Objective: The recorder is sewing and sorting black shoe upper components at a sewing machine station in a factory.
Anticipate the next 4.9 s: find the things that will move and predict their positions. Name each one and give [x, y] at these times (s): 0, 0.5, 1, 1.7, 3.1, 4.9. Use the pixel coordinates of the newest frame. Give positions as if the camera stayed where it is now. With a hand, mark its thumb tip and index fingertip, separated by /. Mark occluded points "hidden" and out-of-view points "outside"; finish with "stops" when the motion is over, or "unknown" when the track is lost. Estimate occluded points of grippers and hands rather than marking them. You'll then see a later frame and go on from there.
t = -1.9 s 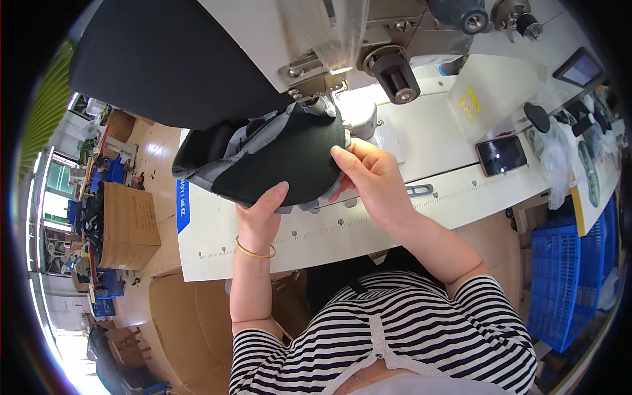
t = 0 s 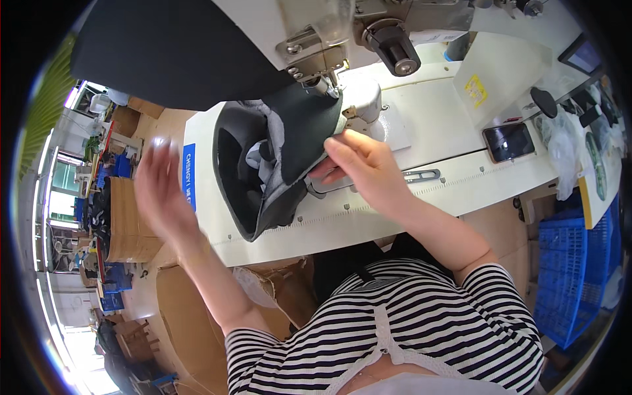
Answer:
black shoe upper with grey lining: [274, 158] [262, 164] [266, 167] [272, 154] hidden hidden
left hand: [150, 189]/[163, 164] [193, 129]/[205, 116] [169, 158]/[184, 139] [170, 160]/[187, 143] [165, 69]/[175, 54] [314, 335]/[299, 332]
right hand: [331, 144]/[320, 153] [328, 144]/[312, 153] [341, 144]/[324, 148] [347, 141]/[332, 137] [344, 169]/[330, 161] unknown

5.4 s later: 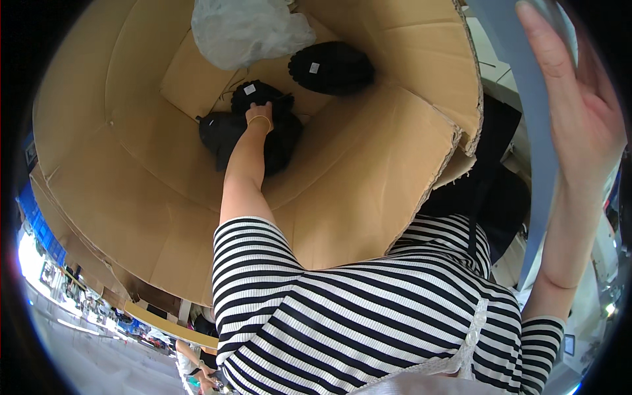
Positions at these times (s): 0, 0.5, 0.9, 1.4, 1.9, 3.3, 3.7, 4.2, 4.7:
black shoe upper with grey lining: hidden [254, 80] hidden [604, 257] [575, 271] hidden hidden hidden hidden
black shoe upper with grey lining: [261, 99] [249, 131] [126, 313] [553, 58] hidden hidden hidden hidden hidden
left hand: [266, 122]/[268, 105] [226, 120]/[222, 101] unknown

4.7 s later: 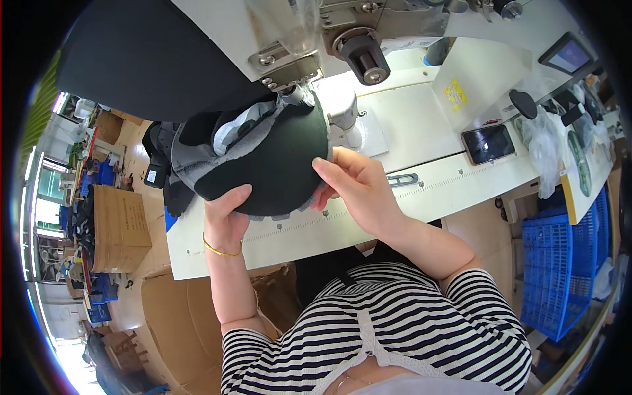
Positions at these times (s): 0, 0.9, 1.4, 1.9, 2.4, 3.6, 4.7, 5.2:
black shoe upper with grey lining: [254, 156] [250, 140] [245, 142] [240, 162] [260, 162] [245, 170] [242, 161] hidden
left hand: [244, 191]/[241, 152] [254, 159]/[258, 137] [271, 151]/[269, 135] [294, 139]/[303, 130] [236, 294]/[263, 269] [151, 165]/[164, 147] [154, 156]/[165, 141] [145, 69]/[142, 69]
right hand: [320, 164]/[309, 175] [318, 130]/[310, 151] [316, 129]/[312, 147] [317, 128]/[313, 145] [333, 135]/[324, 145] [327, 144]/[318, 154] [325, 144]/[312, 138] [313, 184]/[296, 177]

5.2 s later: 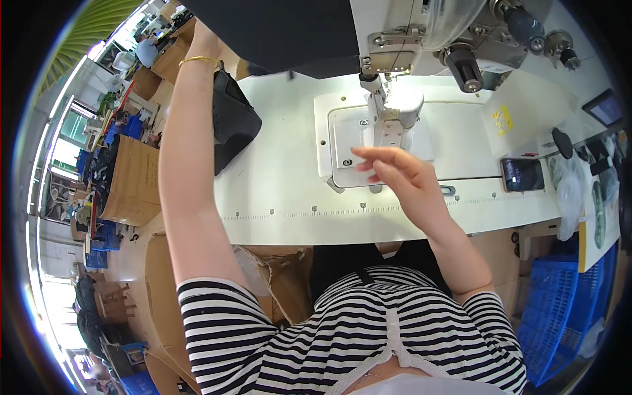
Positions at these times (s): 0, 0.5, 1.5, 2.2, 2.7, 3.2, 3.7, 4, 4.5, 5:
black shoe upper with grey lining: [233, 118] [246, 109] [300, 178] [324, 145] [336, 127] [339, 124] [340, 122] [341, 113] [340, 104] [324, 110]
left hand: [223, 22]/[218, 21] [216, 109]/[216, 115] [268, 219]/[280, 212] [317, 197]/[326, 172] [302, 156]/[316, 135] [301, 148]/[309, 127] [302, 149]/[311, 125] [309, 132]/[315, 112] [320, 121]/[321, 95] [345, 120]/[344, 104]
right hand: [377, 165]/[361, 154] [366, 179]/[354, 177] [360, 128]/[356, 136] [394, 159]/[382, 163] [399, 129]/[389, 140] [392, 131]/[378, 144] [392, 149]/[375, 155] [393, 130]/[376, 140] [397, 116]/[382, 129] [395, 116]/[385, 130]

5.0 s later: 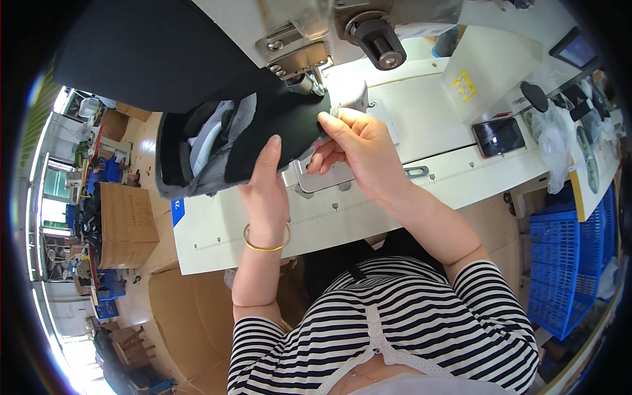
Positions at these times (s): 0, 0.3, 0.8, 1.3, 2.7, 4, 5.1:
black shoe upper with grey lining: [242, 140] [240, 156] [262, 159] [257, 172] [254, 153] hidden hidden
black shoe upper with grey lining: hidden hidden hidden hidden hidden [258, 341] [336, 314]
left hand: [273, 139]/[269, 121] [293, 138]/[298, 125] [191, 249]/[202, 234] [181, 147]/[200, 134] [161, 174]/[169, 159] [164, 261]/[162, 260] [332, 337]/[328, 337]
right hand: [325, 117]/[320, 135] [327, 116]/[323, 135] [327, 135]/[319, 149] [322, 146]/[305, 155] [329, 127]/[316, 135] [291, 238]/[286, 240] unknown

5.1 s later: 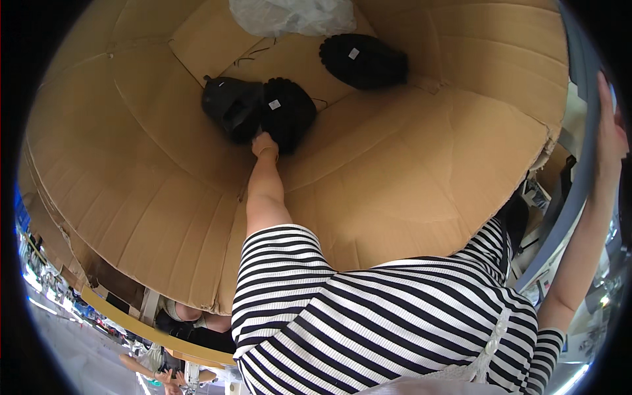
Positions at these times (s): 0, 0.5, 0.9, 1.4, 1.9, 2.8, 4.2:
black shoe upper with grey lining: [287, 114] [274, 100] [267, 102] [304, 57] hidden [587, 199] [588, 178]
black shoe upper with grey lining: [232, 107] [226, 95] [222, 96] [247, 32] hidden hidden hidden
left hand: [273, 142]/[265, 135] [228, 116]/[228, 118] [220, 117]/[219, 122] [247, 68]/[242, 67] unknown

